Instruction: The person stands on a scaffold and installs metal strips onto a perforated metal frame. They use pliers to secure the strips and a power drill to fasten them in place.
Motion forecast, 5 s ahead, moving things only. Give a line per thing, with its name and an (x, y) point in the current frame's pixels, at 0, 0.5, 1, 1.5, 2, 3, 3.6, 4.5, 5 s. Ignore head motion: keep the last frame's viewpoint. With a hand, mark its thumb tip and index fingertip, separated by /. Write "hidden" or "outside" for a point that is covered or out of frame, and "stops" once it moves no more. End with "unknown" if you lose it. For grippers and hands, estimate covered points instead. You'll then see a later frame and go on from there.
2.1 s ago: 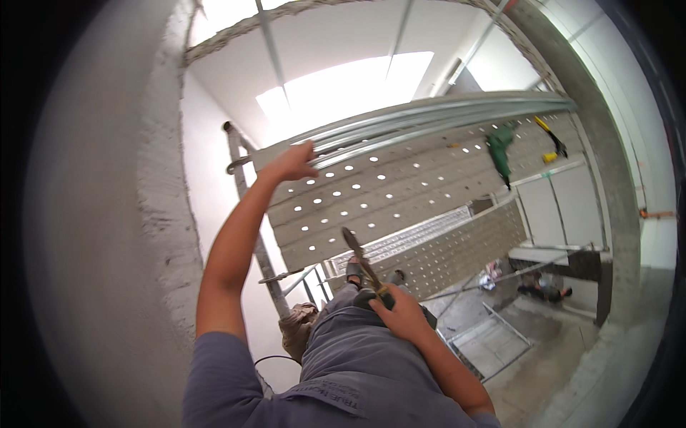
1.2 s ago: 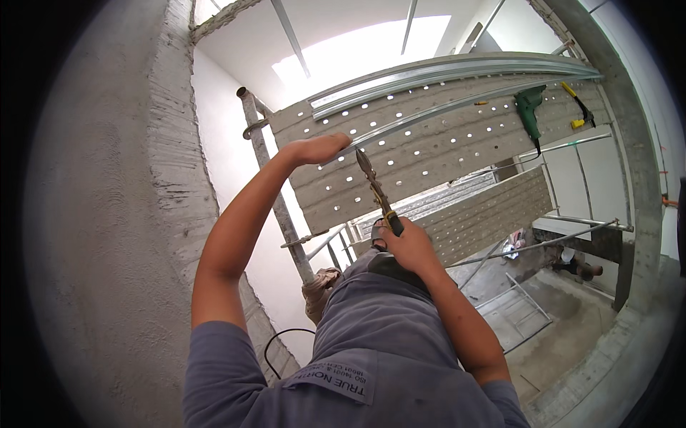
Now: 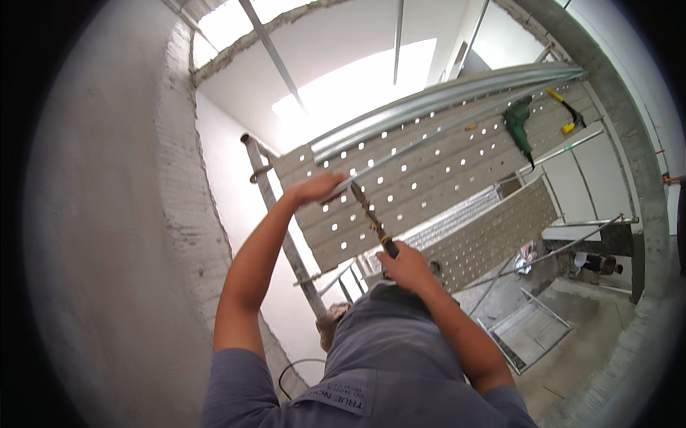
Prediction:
yellow-handled tin snips: (374, 220) (374, 217) (369, 219) (365, 215) (371, 219) (392, 234) (439, 241) (426, 236) (431, 259)
long metal strip: (456, 127) (451, 129) (452, 124) (453, 119) (448, 129) (473, 125) (461, 128) (452, 137) (452, 137)
left hand: (346, 173)/(339, 195) (349, 173)/(343, 194) (343, 173)/(340, 185) (344, 170)/(340, 190) (352, 188)/(339, 193) (366, 212)/(357, 209) (358, 202)/(351, 198) (440, 250)/(436, 232) (327, 163)/(320, 157)
right hand: (380, 254)/(390, 254) (378, 249)/(389, 250) (373, 250)/(383, 250) (370, 246)/(381, 247) (377, 247)/(388, 248) (408, 263)/(415, 259) (439, 274)/(443, 265) (409, 290)/(435, 240) (434, 286)/(445, 274)

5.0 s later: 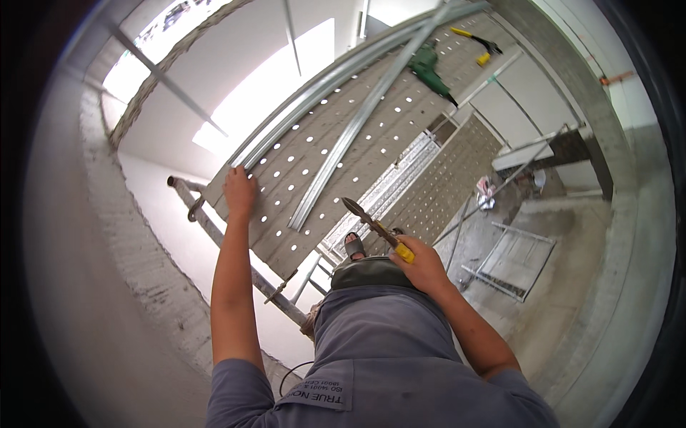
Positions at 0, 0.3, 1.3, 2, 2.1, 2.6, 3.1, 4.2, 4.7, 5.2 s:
yellow-handled tin snips: (379, 230) (363, 241) (314, 213) (305, 195) (305, 196) (305, 196) (306, 199) (308, 194) (330, 210) (340, 215)
long metal strip: (338, 82) (339, 85) (353, 93) (356, 91) (355, 91) (352, 87) (353, 88) (352, 90) (352, 96) (356, 96)
left hand: (252, 175)/(244, 171) (245, 173)/(244, 170) (272, 180)/(265, 182) (274, 172)/(276, 182) (272, 174)/(274, 182) (272, 172)/(274, 186) (269, 165)/(276, 182) (274, 167)/(276, 185) (258, 169)/(256, 168) (279, 181)/(278, 182)
right hand: (392, 256)/(399, 240) (374, 269)/(385, 262) (331, 241)/(342, 234) (316, 220)/(329, 216) (315, 220)/(329, 219) (316, 220)/(328, 218) (317, 225)/(330, 221) (319, 217)/(335, 220) (338, 234)/(353, 230) (350, 241)/(360, 237)

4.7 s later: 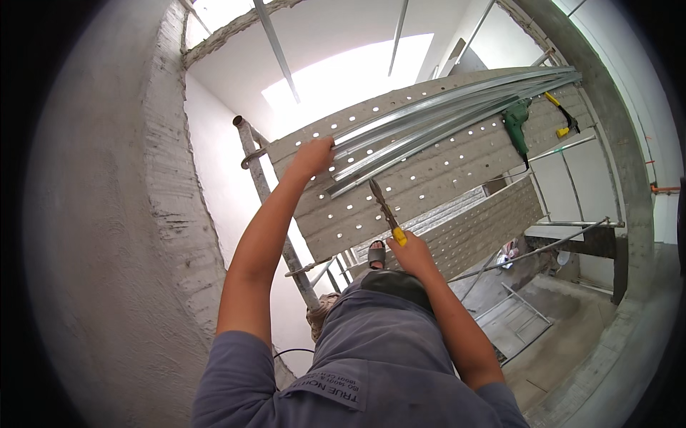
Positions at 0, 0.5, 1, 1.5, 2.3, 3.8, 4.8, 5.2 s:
yellow-handled tin snips: (388, 214) (395, 222) (394, 224) (385, 211) (382, 197) (381, 196) (382, 192) (396, 206)
left hand: (334, 147)/(331, 145) (347, 167)/(345, 167) (347, 165)/(343, 162) (356, 177)/(345, 170) (358, 155)/(351, 174) (361, 160)/(349, 172) (361, 176)/(349, 169) (338, 140)/(332, 134)
right hand: (388, 239)/(400, 241) (396, 250)/(404, 250) (395, 252)/(403, 252) (388, 240)/(399, 240) (383, 225)/(396, 226) (383, 225)/(395, 223) (386, 223)/(395, 220) (399, 239)/(409, 231)

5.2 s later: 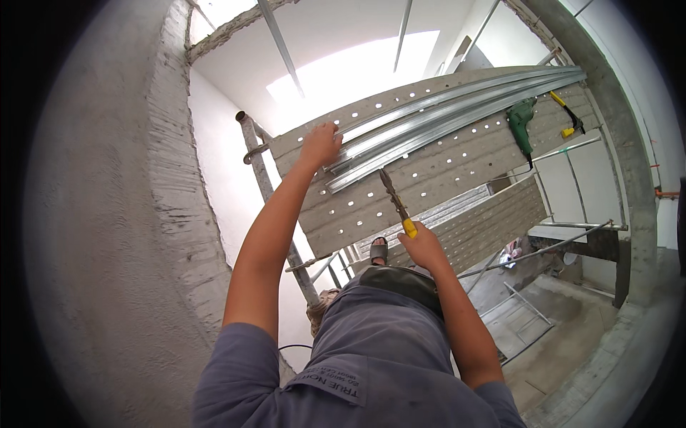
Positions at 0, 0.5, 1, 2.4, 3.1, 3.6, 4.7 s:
yellow-handled tin snips: (398, 203) (403, 215) (385, 184) (387, 204) (381, 201) (374, 200) (471, 267)
long metal strip: (442, 97) (447, 92) (450, 104) (457, 115) (456, 117) (452, 119) (499, 99)
left hand: (341, 137)/(336, 130) (340, 133)/(333, 130) (360, 157)/(348, 149) (359, 160)/(357, 177) (360, 162)/(357, 180) (358, 165)/(354, 179) (349, 144)/(346, 132)
right hand: (400, 236)/(410, 228) (404, 248)/(412, 240) (390, 219)/(400, 210) (388, 233)/(397, 229) (386, 232)/(396, 232) (377, 228)/(389, 229) (464, 283)/(465, 283)

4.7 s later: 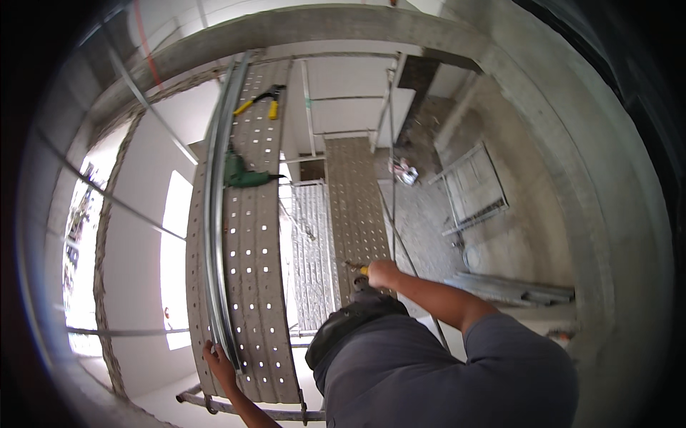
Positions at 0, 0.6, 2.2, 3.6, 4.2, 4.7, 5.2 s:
yellow-handled tin snips: (360, 267) (418, 276) (436, 119) (476, 201) (461, 188) (439, 167) (388, 119)
left hand: (217, 345)/(208, 341) (265, 256)/(250, 252) (411, 147)/(420, 144) (437, 207)/(444, 209) (436, 203)/(442, 202) (424, 184)/(430, 181) (381, 137)/(384, 134)
right hand: (373, 280)/(375, 277) (416, 286)/(421, 303) (407, 161)/(418, 162) (438, 222)/(441, 224) (430, 219)/(437, 221) (422, 204)/(430, 206) (387, 153)/(395, 153)

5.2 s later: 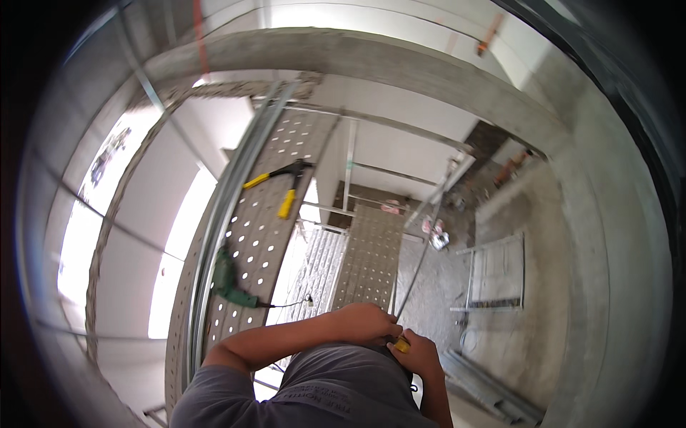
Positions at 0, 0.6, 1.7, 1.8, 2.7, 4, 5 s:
yellow-handled tin snips: (399, 341) (332, 248) (283, 148) (282, 145) (286, 153) stops
green power drill: (229, 282) (229, 282) (229, 282) (229, 282) (227, 283) outside outside
long metal strip: (218, 225) (218, 225) (218, 225) (218, 225) (218, 225) (212, 315) (240, 325)
left hand: (384, 344)/(391, 335) (297, 273)/(291, 253) (409, 368)/(420, 368) (403, 369)/(413, 369) outside outside/(203, 427) outside
right hand: (388, 348)/(401, 342) (347, 265)/(357, 252) (294, 151)/(300, 140) (288, 151)/(292, 142) (239, 289)/(241, 249) outside outside

